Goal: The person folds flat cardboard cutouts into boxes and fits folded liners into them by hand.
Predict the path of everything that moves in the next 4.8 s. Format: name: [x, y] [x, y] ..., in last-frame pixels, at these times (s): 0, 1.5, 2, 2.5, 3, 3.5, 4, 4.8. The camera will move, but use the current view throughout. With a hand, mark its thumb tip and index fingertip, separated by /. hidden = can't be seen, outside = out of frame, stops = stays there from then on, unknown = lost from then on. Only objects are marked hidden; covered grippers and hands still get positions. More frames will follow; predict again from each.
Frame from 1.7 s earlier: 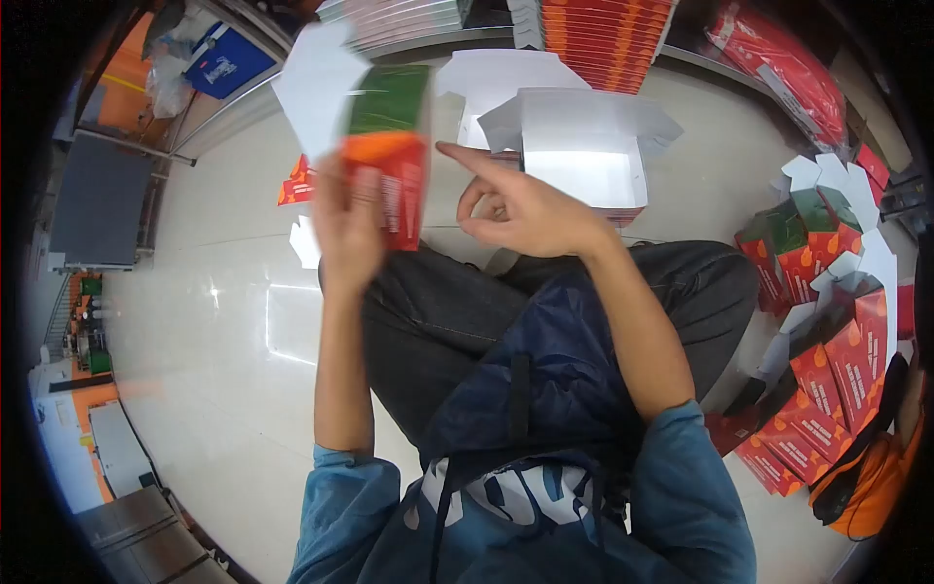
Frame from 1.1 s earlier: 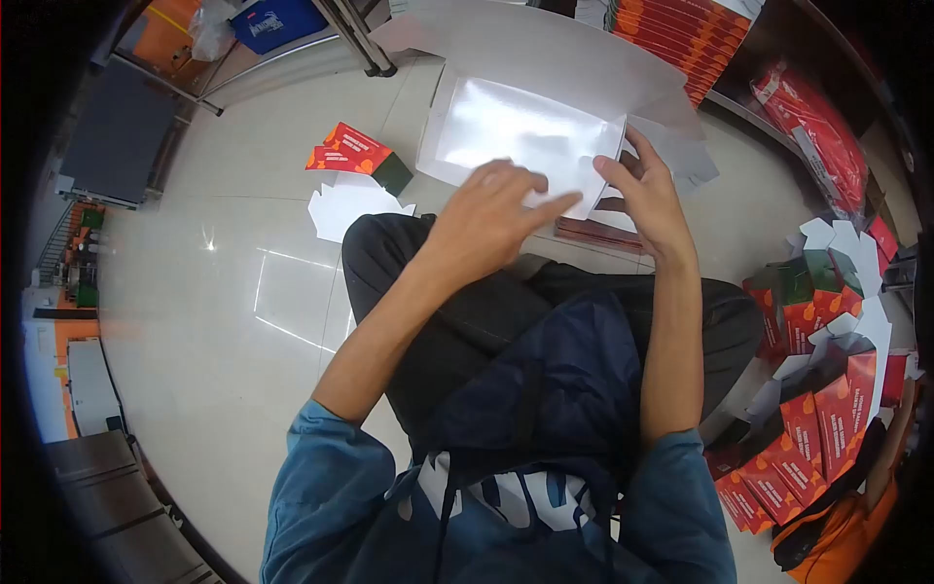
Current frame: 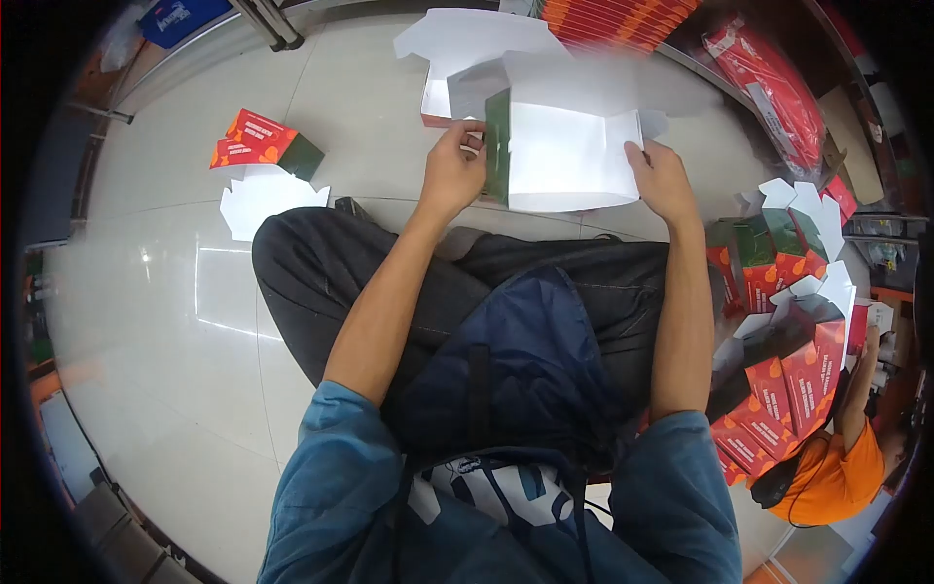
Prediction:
red and green cardboard box: [569, 150] [527, 138] [517, 139] [509, 128] [508, 132] [526, 136] [524, 131] [554, 140]
stack of nested cardboard boxes: hidden [484, 182] [482, 185] [471, 174] [474, 178] [508, 168] [515, 151] [580, 187]
left hand: [491, 149]/[484, 129] [491, 162]/[471, 133] [500, 167]/[475, 138] [493, 149]/[480, 129] [490, 146]/[482, 130] [502, 157]/[488, 141] [454, 124]/[447, 112] [569, 150]/[552, 142]
right hand: [626, 140]/[626, 154] [508, 179]/[499, 159] [499, 142]/[511, 109] [499, 113]/[515, 123] [492, 112]/[509, 126] [380, 130]/[400, 115] [367, 150]/[367, 124] [564, 164]/[569, 182]

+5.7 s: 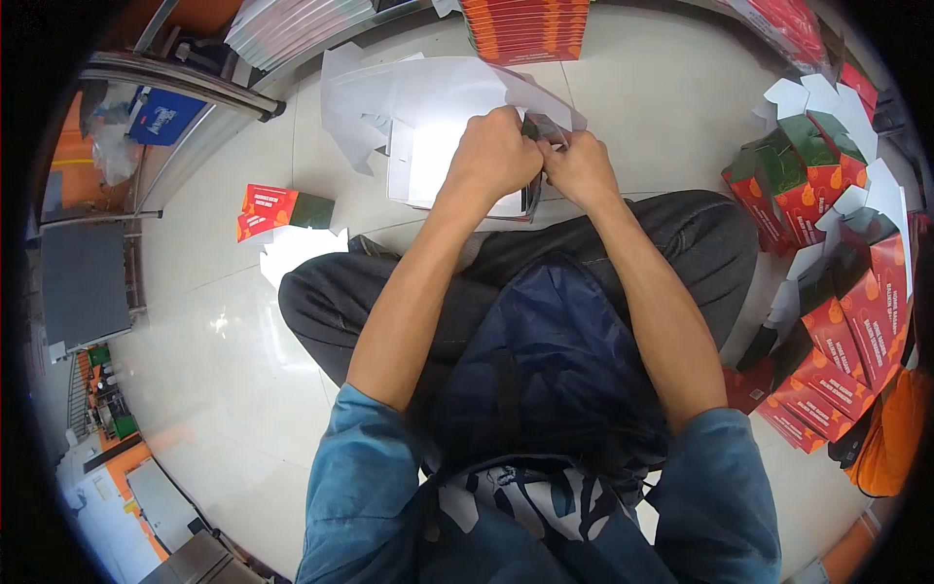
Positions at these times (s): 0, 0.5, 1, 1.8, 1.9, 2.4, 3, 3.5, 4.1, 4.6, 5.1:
red and green cardboard box: [452, 153] [454, 149] [451, 156] [478, 145] [478, 145] [478, 145] [478, 145] [478, 145] hidden hidden hidden
red and green cardboard box: [355, 114] [355, 114] [355, 114] [256, 118] [237, 134] [201, 240] [333, 200] [387, 163] [521, 123] [532, 130] [532, 129]
left hand: [522, 140]/[511, 138] [546, 142]/[530, 144] [549, 142]/[537, 134] [192, 198]/[207, 184] [183, 224]/[196, 204] [240, 234]/[271, 199] [232, 228]/[256, 217] [207, 197]/[227, 190] [269, 146]/[268, 126] [435, 160]/[437, 142] [443, 163]/[443, 146]
right hand: [537, 146]/[546, 150] [547, 131]/[553, 143] [565, 111]/[563, 116] [609, 100]/[648, 61] [569, 106]/[586, 65] [291, 264]/[297, 259] [475, 101]/[448, 89] [650, 92]/[618, 83] [587, 114]/[600, 131] [604, 129]/[611, 131] [607, 129]/[614, 133]

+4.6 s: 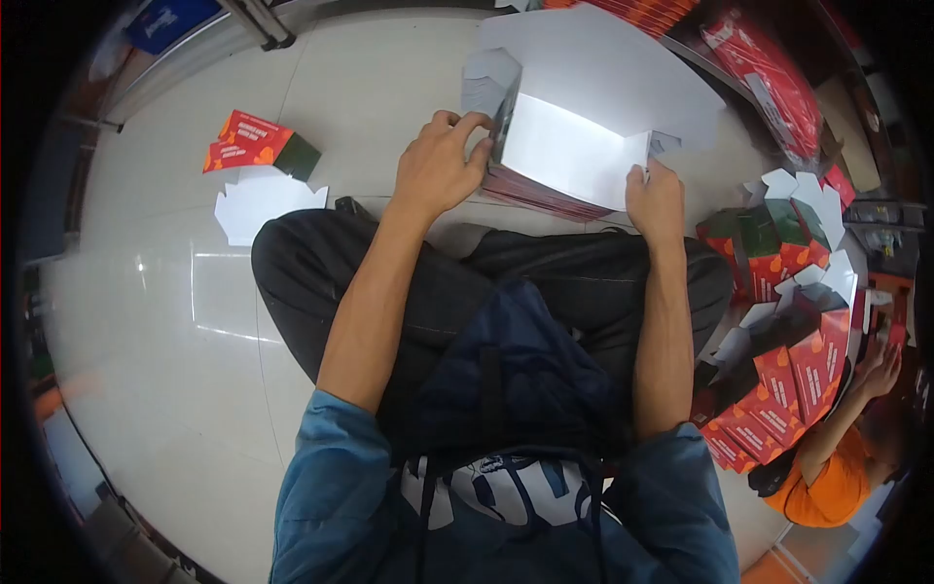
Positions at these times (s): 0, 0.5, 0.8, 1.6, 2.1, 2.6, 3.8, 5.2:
stack of nested cardboard boxes: [552, 194] [533, 193] [538, 196] [544, 200] [548, 198] [543, 184] [544, 177] [564, 184]
left hand: [481, 142]/[485, 125] [485, 148]/[487, 131] [488, 151]/[486, 131] [489, 154]/[487, 137] [493, 158]/[493, 138] [507, 168]/[502, 153] [504, 125]/[499, 126] [112, 203]/[119, 182]
right hand: [637, 167]/[638, 170] [640, 168]/[640, 172] [641, 168]/[644, 174] [637, 170]/[643, 171] [635, 143]/[646, 143] [514, 105]/[533, 118] [512, 116]/[526, 132] [511, 149]/[531, 164]

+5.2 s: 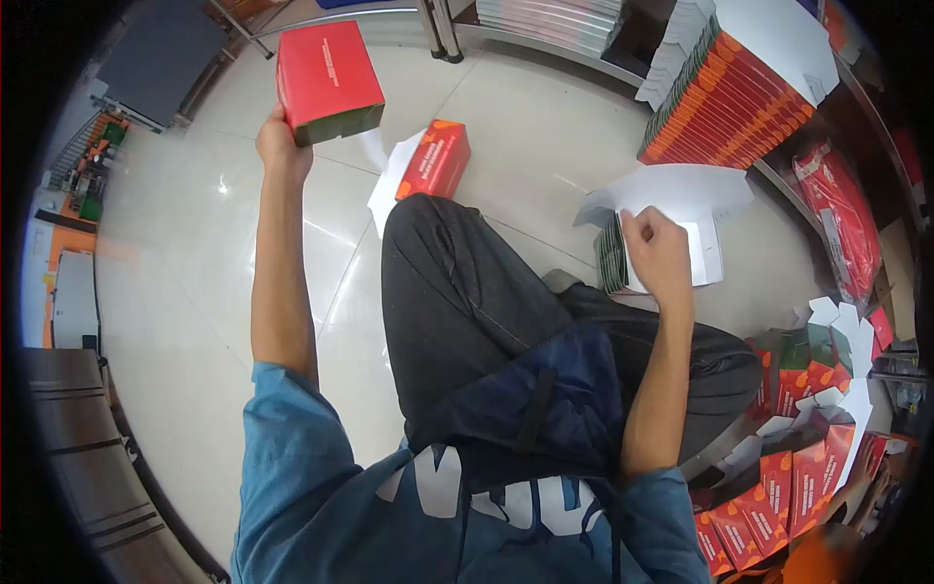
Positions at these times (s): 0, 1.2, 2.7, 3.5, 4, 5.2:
red and green cardboard box: [674, 241] [744, 279] hidden [610, 176] [628, 227] hidden
red and green cardboard box: [330, 85] [623, 155] [661, 234] [653, 247] [689, 222] [664, 228]
stack of nested cardboard boxes: [654, 257] [741, 296] [640, 271] [606, 249] [637, 262] [641, 268]
left hand: [280, 105]/[292, 93] [555, 207]/[561, 184] [612, 268]/[602, 236] [594, 244]/[600, 222] [591, 237]/[601, 225] [599, 242]/[600, 205]
right hand: [626, 217]/[635, 233] [677, 193]/[665, 131] [715, 259]/[718, 237] [707, 251]/[708, 232] [702, 253]/[694, 249] [720, 245]/[717, 231]

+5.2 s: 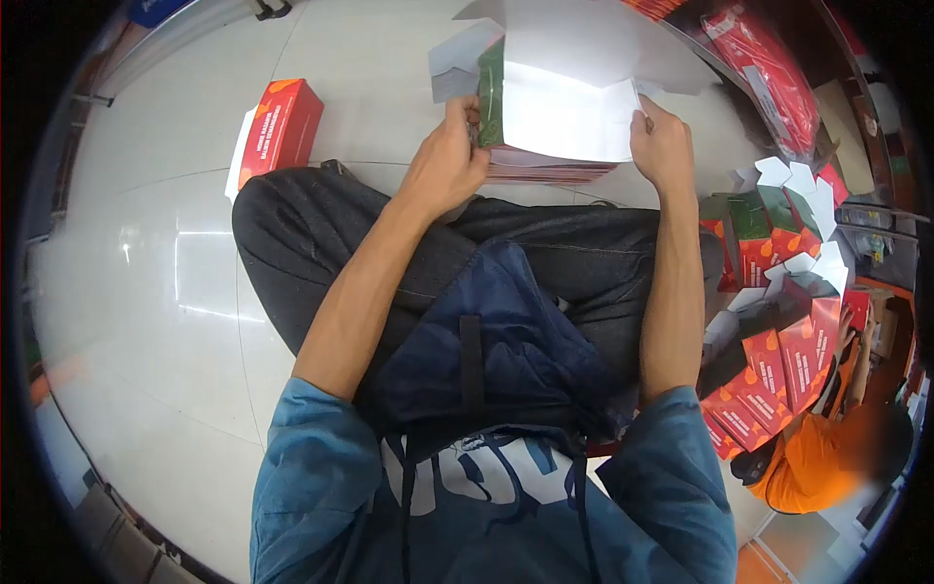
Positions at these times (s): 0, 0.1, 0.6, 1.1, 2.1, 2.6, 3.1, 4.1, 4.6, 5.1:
red and green cardboard box: [562, 109] [564, 109] [559, 106] [547, 108] [534, 110] [549, 117] [550, 116] [546, 122] [551, 117] [579, 127]
stack of nested cardboard boxes: [543, 166] [543, 167] [530, 168] [501, 153] [504, 164] [510, 164] [519, 162] [515, 161] [521, 160] [551, 162]
left hand: [483, 148]/[472, 104] [481, 145]/[468, 97] [470, 133]/[474, 125] [476, 136]/[468, 114] [494, 132]/[464, 106] [498, 106]/[482, 90] [499, 91]/[496, 90] stops
right hand: [638, 115]/[631, 100] [640, 117]/[633, 101] [641, 120]/[645, 98] [488, 158]/[490, 139] [481, 88]/[515, 109] [512, 88]/[532, 110] [509, 83]/[524, 93] [511, 97]/[512, 109] [502, 85]/[511, 108] [498, 90]/[518, 116]

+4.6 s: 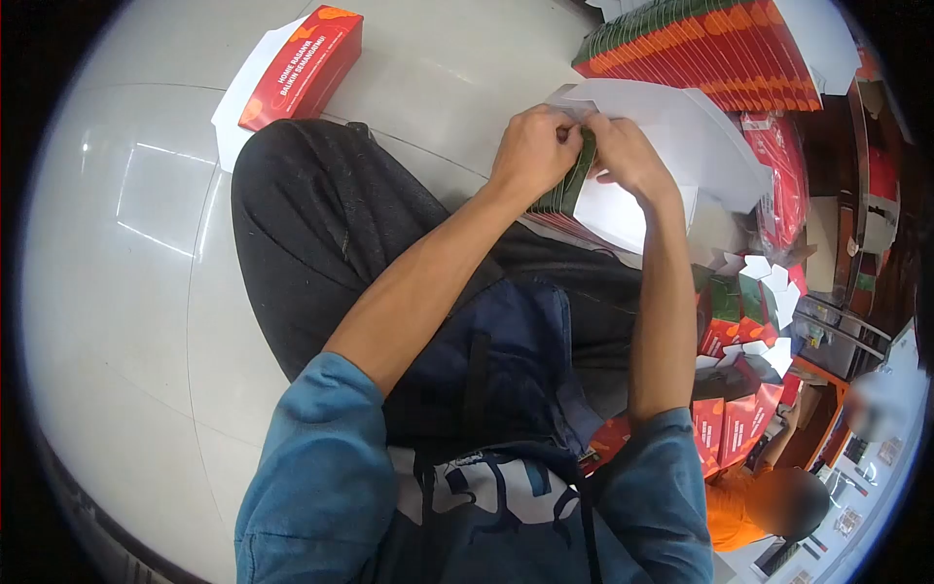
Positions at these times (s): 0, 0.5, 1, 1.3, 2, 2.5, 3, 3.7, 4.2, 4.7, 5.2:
red and green cardboard box: [628, 182] [637, 193] [633, 187] [629, 192] [613, 157] [605, 153] [604, 152] [604, 152] hidden hidden hidden
red and green cardboard box: [299, 70] [299, 70] [299, 70] [299, 70] [299, 70] [299, 70] [249, 34] outside [666, 167] [608, 134] [625, 159]
stack of nested cardboard boxes: [587, 212] [601, 217] [613, 224] [609, 229] [592, 194] [580, 187] [580, 192] [580, 192] [580, 192] [580, 192] [593, 195]
left hand: [575, 131]/[571, 131] [578, 125]/[566, 124] [583, 146]/[587, 121] [590, 153]/[600, 128] [572, 106]/[574, 88] [535, 60]/[505, 43] [188, 34]/[207, 40] [169, 53]/outside [597, 250]/[637, 249] [548, 104]/[547, 87] [566, 138]/[571, 110]
right hand: [589, 126]/[580, 147] [581, 128]/[578, 155] [691, 188]/[680, 199] [682, 190]/[672, 201] [669, 164]/[658, 174] [678, 158]/[656, 173] [694, 170]/[686, 181] [581, 224]/outside [763, 245]/[760, 183] [684, 173]/[673, 186] [678, 190]/[670, 191]

